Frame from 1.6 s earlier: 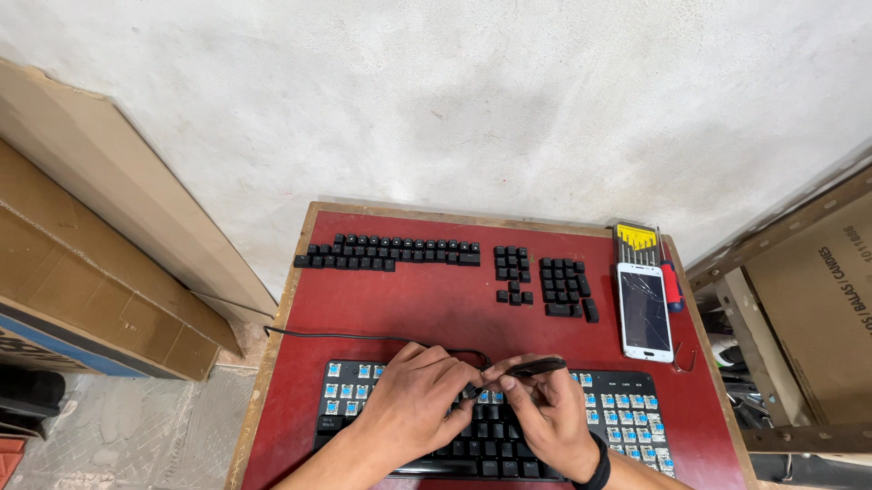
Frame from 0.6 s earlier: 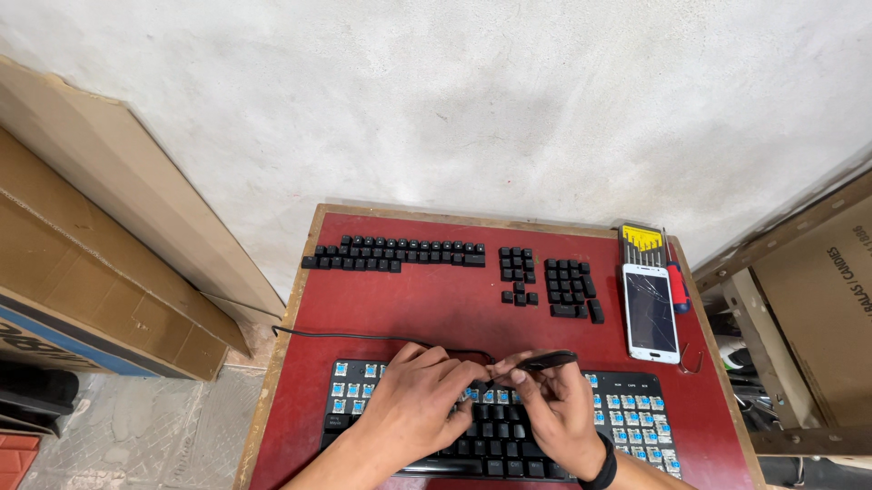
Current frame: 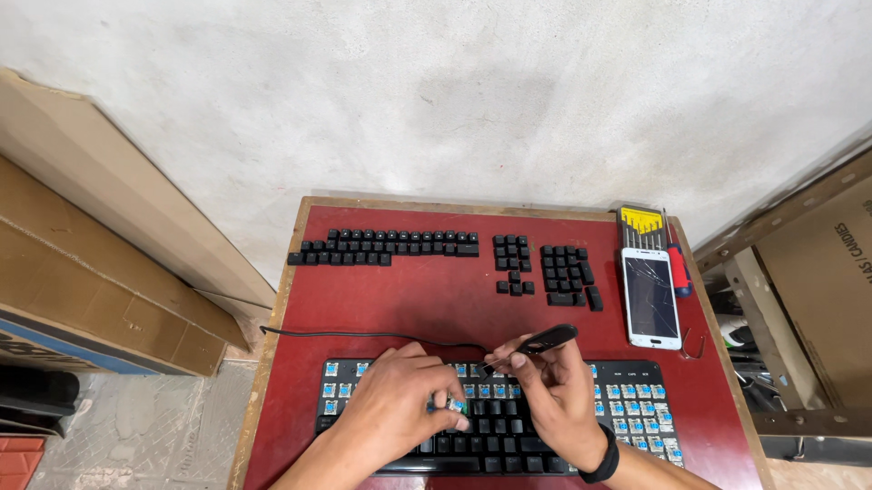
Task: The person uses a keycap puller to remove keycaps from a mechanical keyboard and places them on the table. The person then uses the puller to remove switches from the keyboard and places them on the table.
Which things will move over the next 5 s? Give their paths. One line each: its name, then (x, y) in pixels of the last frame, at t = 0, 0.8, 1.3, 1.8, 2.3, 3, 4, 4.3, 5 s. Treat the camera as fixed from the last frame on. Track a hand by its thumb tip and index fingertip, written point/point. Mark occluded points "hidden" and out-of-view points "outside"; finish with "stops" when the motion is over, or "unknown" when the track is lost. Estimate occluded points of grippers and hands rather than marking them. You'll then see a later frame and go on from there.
black-handled wire keycap puller: (534, 346) (531, 348) (527, 349) (515, 367) (520, 367) (530, 345) (520, 346) stops
black keycap: (486, 369) (486, 368) (484, 370) (473, 387) (471, 381) hidden (402, 272) (400, 260) (399, 258)
left hand: (467, 428)/(454, 405) (467, 414)/(449, 410) (461, 408)/(447, 395) (474, 401)/(464, 382) (467, 390)/(465, 372) (464, 386)/(456, 384) (391, 269)/(392, 278) (391, 257)/(389, 266) (422, 278)/(414, 275)
right hand: (516, 356)/(517, 348) (511, 358)/(515, 350) (507, 359)/(511, 352) (501, 375)/(495, 363) (505, 374)/(495, 366) (514, 362)/(512, 353) (507, 362)/(498, 351) stops

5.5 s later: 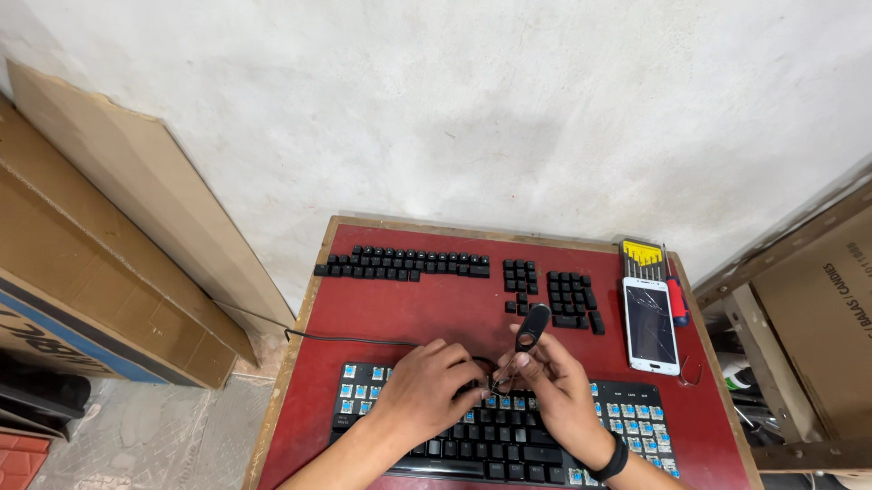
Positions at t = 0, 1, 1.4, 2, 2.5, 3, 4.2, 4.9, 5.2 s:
black-handled wire keycap puller: (526, 340) (499, 410) (511, 412) (527, 362) (535, 361) (536, 364) (549, 353) stops
black keycap: hidden hidden hidden hidden (493, 398) (494, 402) (504, 387) stops
left hand: (485, 392)/(478, 383) (475, 386)/(479, 382) (478, 384)/(478, 382) (490, 408)/(509, 395) (488, 397)/(490, 386) (488, 408)/(501, 390) (477, 395)/(485, 383) (482, 421)/(485, 408) (487, 422)/(483, 414)
right hand: (520, 359)/(512, 327) (489, 417)/(484, 407) (502, 408)/(493, 407) (517, 379)/(515, 356) (519, 377)/(522, 359) (519, 378)/(523, 370) (534, 364)/(540, 356) stops

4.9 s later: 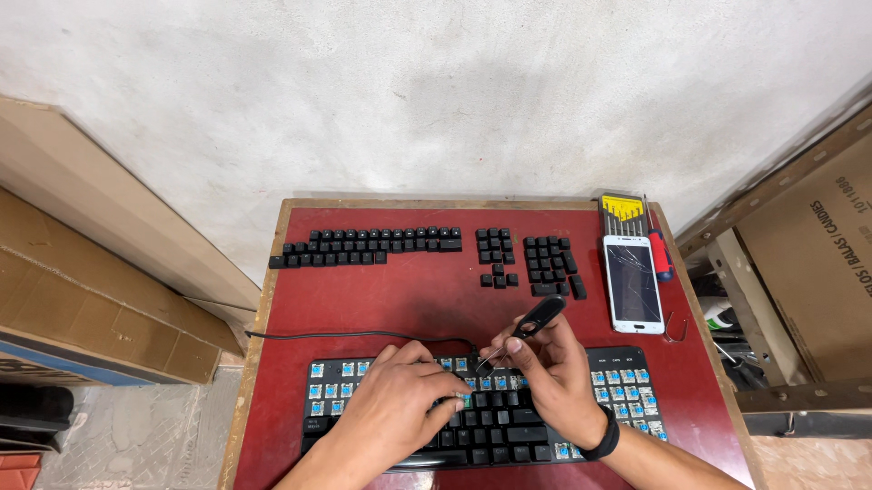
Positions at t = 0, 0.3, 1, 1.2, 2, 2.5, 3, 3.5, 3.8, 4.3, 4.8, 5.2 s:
black keycap: (484, 369) (484, 367) (484, 370) (485, 369) (484, 370) (480, 375) (485, 372) (488, 371) (487, 370) (480, 375) (426, 329) (392, 300)
left hand: (464, 407)/(466, 392) (469, 406)/(465, 398) (469, 410)/(462, 400) (466, 396)/(450, 409) (459, 403)/(455, 405) (461, 408)/(455, 404) (447, 400)/(449, 401) (450, 399)/(449, 406) (463, 401)/(451, 382) (481, 380)/(483, 366) (447, 360)/(440, 354) (378, 289)/(381, 293)

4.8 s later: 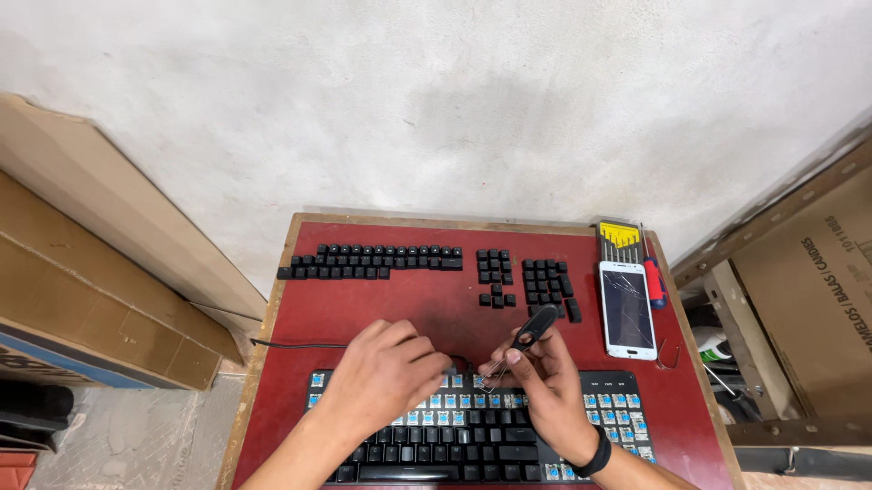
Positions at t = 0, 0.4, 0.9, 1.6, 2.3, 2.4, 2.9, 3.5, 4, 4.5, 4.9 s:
black-handled wire keycap puller: (526, 338) (519, 342) (518, 341) (516, 341) (521, 331) (518, 332) (494, 369) (487, 403) (517, 372) (520, 377) (528, 380)
black keycap: (426, 343) (395, 313) (401, 309) (397, 275) stops
left hand: (446, 373)/(439, 367) (382, 302)/(385, 306) (389, 319)/(386, 302) (392, 275)/(386, 281) (456, 380)/(450, 374) (465, 397)/(464, 395) (460, 404)/(459, 399) (457, 401)/(459, 395) (479, 426)/(468, 394) (475, 417)/(471, 399) (474, 418)/(467, 399)
right hand: (512, 353)/(515, 347) (508, 357)/(511, 348) (508, 357)/(506, 346) (505, 358)/(506, 349) (510, 349)/(507, 318) (508, 350)/(505, 317) (483, 392)/(474, 363) (480, 413)/(471, 398) (505, 385)/(503, 377) (502, 390)/(494, 386) (509, 387)/(496, 391)

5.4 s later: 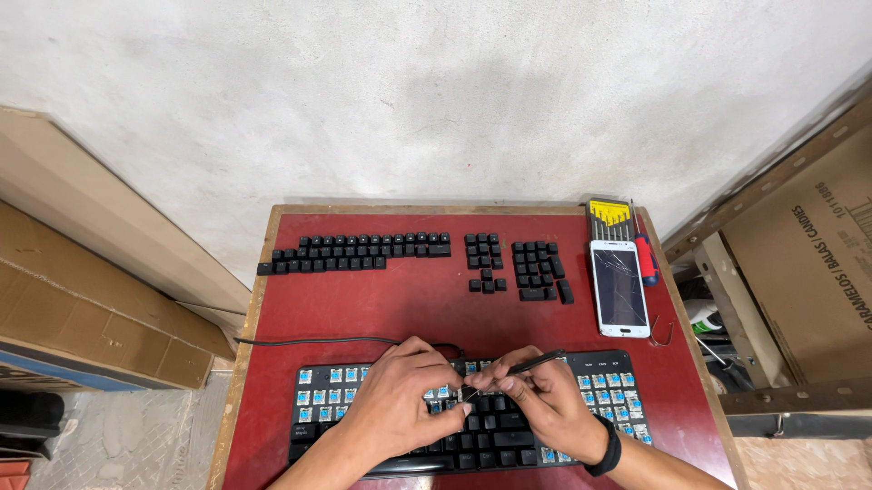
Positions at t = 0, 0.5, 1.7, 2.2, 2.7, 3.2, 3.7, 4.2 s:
black-handled wire keycap puller: (522, 367) (527, 356) (539, 342) (534, 341) (533, 341) (533, 343) (529, 344) (521, 344)
black keycap: (467, 393) (472, 380) (481, 365) (479, 366) (478, 367) (479, 370) (477, 370) (480, 401)
blue keyboard switch: hidden (457, 385) (465, 404) stops
left hand: (465, 410)/(458, 392) (470, 394)/(462, 376) (460, 402)/(472, 394) (470, 416)/(472, 404) (455, 404)/(451, 418) (466, 402)/(455, 410) (466, 392)/(456, 368) (476, 387)/(468, 389)
right hand: (504, 378)/(492, 379) (507, 368)/(503, 366) (519, 354)/(513, 348) (514, 353)/(506, 347) (513, 354)/(505, 348) (516, 356)/(508, 350) (512, 358)/(502, 350) (507, 364)/(498, 354)

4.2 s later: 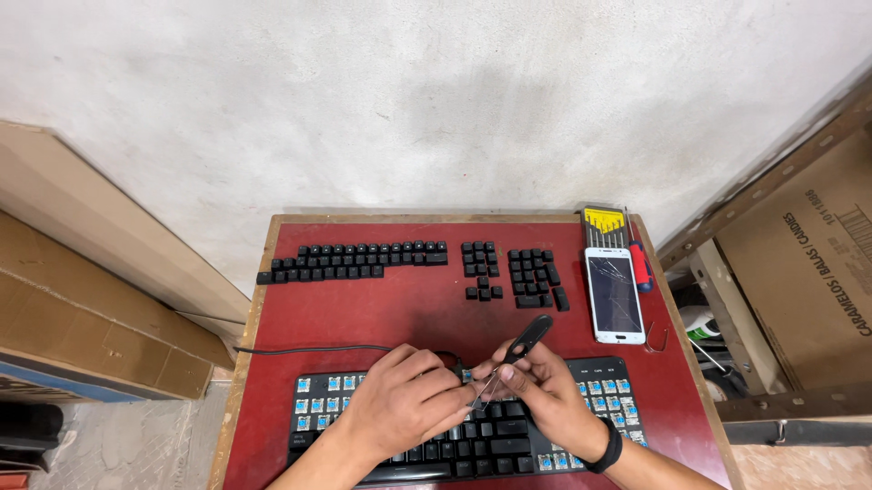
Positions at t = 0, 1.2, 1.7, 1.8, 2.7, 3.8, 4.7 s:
black-handled wire keycap puller: (518, 350) (523, 343) (521, 342) (521, 342) (524, 345) (493, 396) (527, 352)
black keycap: (477, 407) (398, 307) (397, 279) (396, 274) (389, 270) stops
left hand: (472, 393)/(465, 395) (391, 329)/(392, 303) (387, 277)/(378, 297) (378, 274)/(378, 290) (451, 371)/(452, 360) (465, 409)/(462, 400) (485, 420)/(458, 395)
right hand: (504, 370)/(495, 360) (511, 357)/(498, 349) (509, 357)/(497, 349) (510, 357)/(497, 349) (511, 358)/(501, 349) (485, 407)/(473, 402) (510, 371)/(503, 359)

